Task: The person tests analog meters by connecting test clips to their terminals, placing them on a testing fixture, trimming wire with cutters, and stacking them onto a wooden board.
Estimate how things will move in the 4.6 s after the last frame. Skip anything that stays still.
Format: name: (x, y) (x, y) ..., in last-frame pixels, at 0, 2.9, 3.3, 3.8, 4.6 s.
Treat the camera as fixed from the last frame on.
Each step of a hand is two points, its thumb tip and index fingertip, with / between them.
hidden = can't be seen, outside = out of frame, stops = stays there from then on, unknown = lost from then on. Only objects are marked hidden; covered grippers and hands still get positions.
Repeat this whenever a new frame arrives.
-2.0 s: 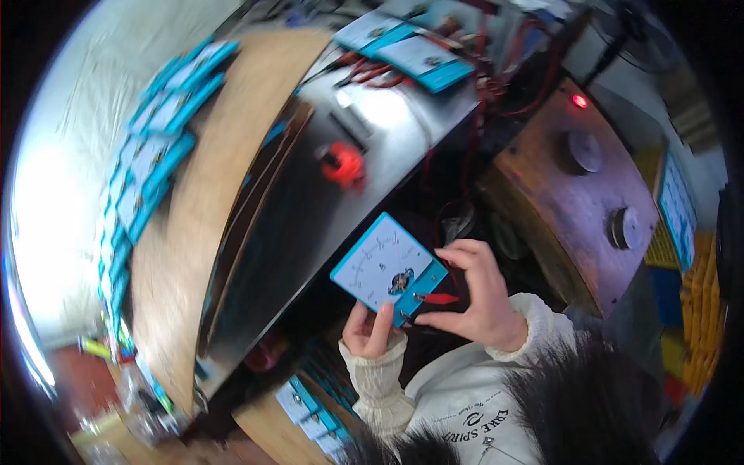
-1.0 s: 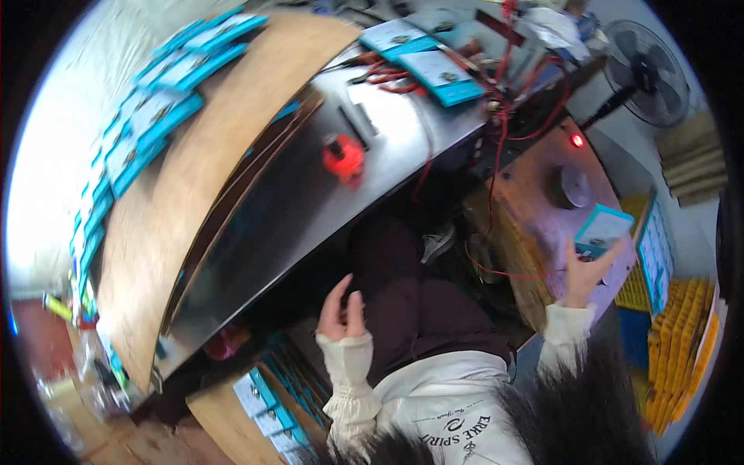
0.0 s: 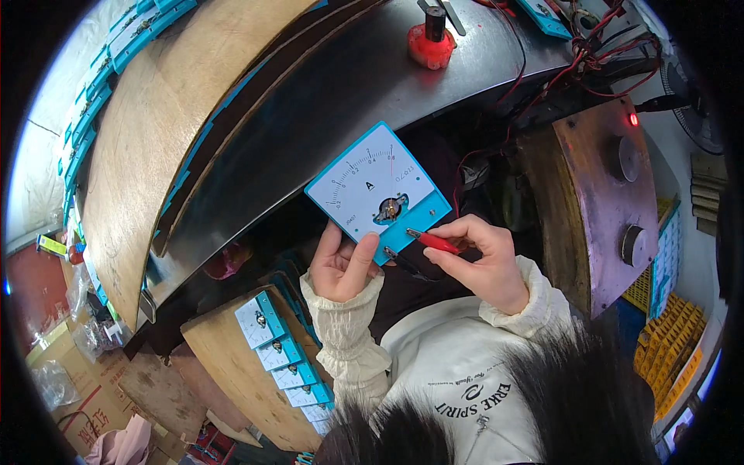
blue analog ammeter: (378, 193) (359, 441) (351, 438) hidden hidden
blue analog ammeter: (137, 33) (137, 33) (137, 33) (137, 33) (330, 182)
red alligator test clip: (435, 242) hidden hidden (428, 191) (493, 195)
black alligator test clip: (401, 263) hidden hidden hidden (475, 184)
left hand: (369, 239)/(353, 203) (374, 436)/(363, 435) outside (115, 176)/(76, 124) (343, 247)/(317, 207)
right hand: (433, 255)/(436, 236) (363, 164)/(370, 153) (363, 160)/(371, 153) (416, 202)/(419, 196) (473, 197)/(484, 184)

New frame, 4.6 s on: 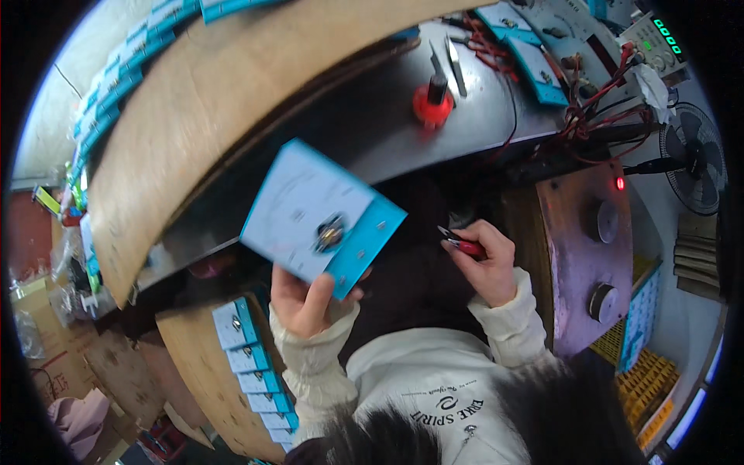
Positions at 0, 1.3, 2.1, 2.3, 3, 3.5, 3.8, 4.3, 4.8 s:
blue analog ammeter: (322, 219) (377, 212) (405, 212) (516, 219) (612, 296) (615, 298) (615, 297) (612, 295) (612, 286)
red alligator test clip: (466, 246) (435, 262) hidden hidden hidden hidden hidden hidden hidden
black alligator test clip: (451, 235) (399, 275) hidden hidden hidden hidden hidden hidden hidden
left hand: (324, 275)/(307, 235) (364, 243)/(358, 220) (387, 252)/(384, 225) (416, 252)/(411, 201) unknown
right hand: (448, 246)/(459, 236) (430, 270)/(443, 258) (393, 275)/(460, 207) (478, 256)/(539, 227) (601, 290)/(617, 314) (601, 292)/(621, 315) (601, 293)/(622, 314) (598, 293)/(619, 311) (592, 281)/(620, 289)

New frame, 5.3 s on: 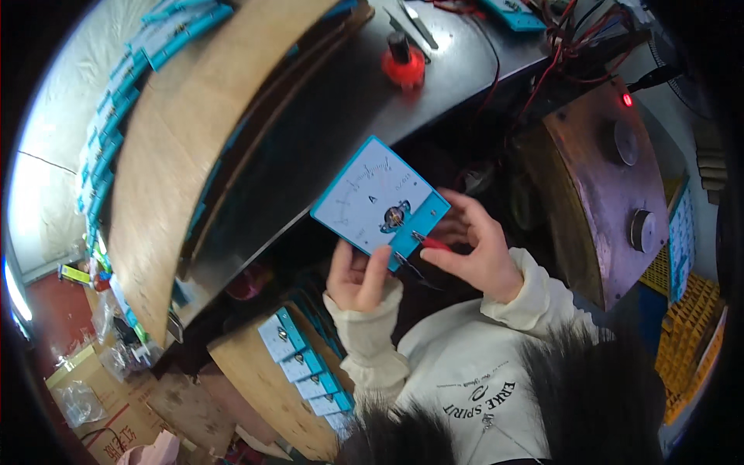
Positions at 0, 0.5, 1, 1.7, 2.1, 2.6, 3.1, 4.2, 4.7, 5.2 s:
blue analog ammeter: (380, 202) (398, 201) (412, 194) (420, 189) (504, 177) (495, 180) (533, 175) (628, 184) (385, 203) (400, 192)
red alligator test clip: (432, 243) (451, 241) (460, 242) (469, 232) (513, 243) (506, 245) hidden hidden (437, 243) (454, 231)
black alligator test clip: (408, 266) (419, 268) (425, 264) (442, 260) (545, 237) (539, 232) hidden hidden (416, 264) (431, 255)
left hand: (383, 249)/(363, 220) (392, 242)/(371, 210) (402, 231)/(388, 204) (406, 228)/(400, 203) (465, 217)/(464, 183) (490, 239)/(490, 210) (514, 252)/(491, 199) (480, 227)/(481, 191) (386, 243)/(373, 222) (397, 232)/(390, 214)
right hand: (428, 255)/(451, 187) (444, 253)/(449, 238) (455, 254)/(461, 239) (454, 250)/(486, 186) (558, 186)/(482, 179) (543, 179)/(480, 175) (561, 197)/(503, 175) (596, 194)/(636, 190) (434, 262)/(435, 239) (445, 243)/(453, 219)

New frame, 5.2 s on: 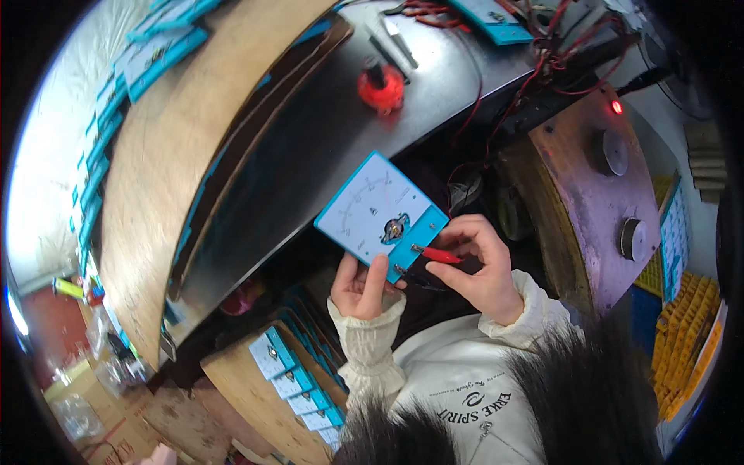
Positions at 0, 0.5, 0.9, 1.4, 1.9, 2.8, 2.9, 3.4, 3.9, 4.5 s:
blue analog ammeter: (381, 216) (525, 172) (621, 161) (623, 163) (619, 160) (441, 216) (412, 223) (383, 238) (461, 217) (654, 230)
red alligator test clip: (438, 255) (511, 228) (593, 161) (594, 163) (591, 160) (478, 274) (460, 277) (441, 279) hidden hidden
black alligator test clip: (415, 280) (537, 189) (589, 142) (592, 143) (589, 141) (452, 289) (432, 294) (415, 301) hidden hidden
left hand: (379, 258)/(372, 237) (407, 236)/(411, 208) (374, 210)/(397, 192) (370, 205)/(390, 188) (365, 203)/(389, 186) (423, 256)/(401, 220) (400, 265)/(368, 229) (380, 283)/(345, 254) (440, 269)/(413, 230) (435, 261)/(423, 222)
right hand: (429, 267)/(437, 242) (539, 208)/(536, 201) (611, 171)/(607, 173) (612, 173)/(611, 171) (610, 170)/(608, 172) (480, 237)/(473, 222) (453, 236)/(450, 228) (427, 240)/(427, 232) (445, 271)/(511, 190) (633, 229)/(667, 241)

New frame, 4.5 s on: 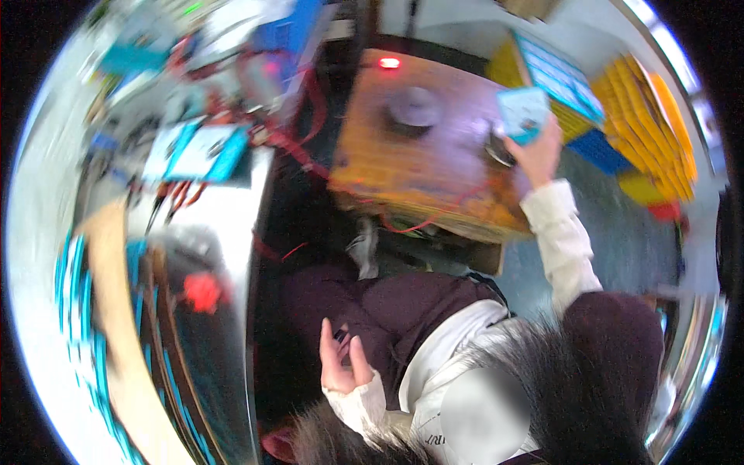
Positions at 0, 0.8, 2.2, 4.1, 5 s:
blue analog ammeter: (524, 115) (294, 372) (292, 369) (288, 350) outside
red alligator test clip: hidden (343, 366) (345, 364) (362, 334) (357, 400)
black alligator test clip: hidden (346, 395) (346, 395) (347, 377) hidden
left hand: (354, 340)/(323, 322) (315, 395)/(288, 386) (313, 395)/(292, 381) (306, 377)/(284, 362) outside
right hand: (507, 135)/(543, 109) (347, 377)/(341, 366) (348, 372)/(340, 360) (363, 345)/(357, 334) (360, 408)/(353, 404)

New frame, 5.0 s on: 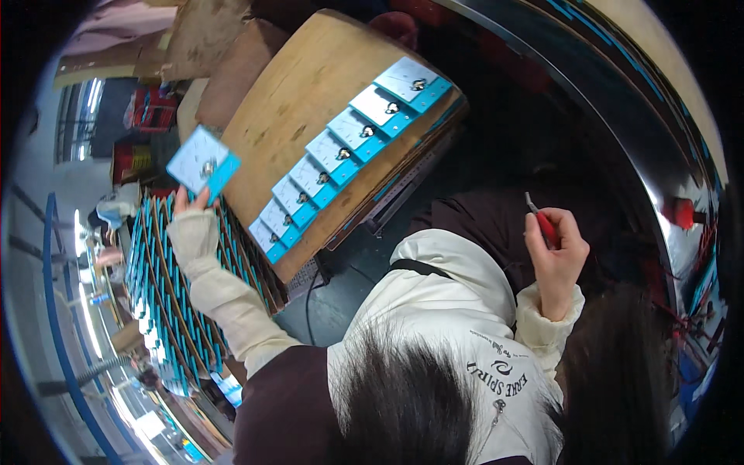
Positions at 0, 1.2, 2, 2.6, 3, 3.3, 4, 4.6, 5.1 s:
blue analog ammeter: hidden hidden (661, 143) (634, 197) (631, 197) (638, 202) (624, 330) (548, 434) (545, 433)
red alligator test clip: (544, 226) (579, 255) (596, 285) (586, 257) (600, 263) (604, 246) hidden hidden hidden
black alligator test clip: hidden hidden (596, 268) (587, 228) (583, 228) (590, 234) hidden hidden hidden
right hand: (531, 218)/(540, 217) (571, 247)/(579, 251) (587, 274)/(597, 280) (576, 243)/(594, 251) (592, 258)/(605, 268) (596, 245)/(606, 257) (590, 312)/(611, 355) (555, 419)/(538, 444) (554, 416)/(534, 444)

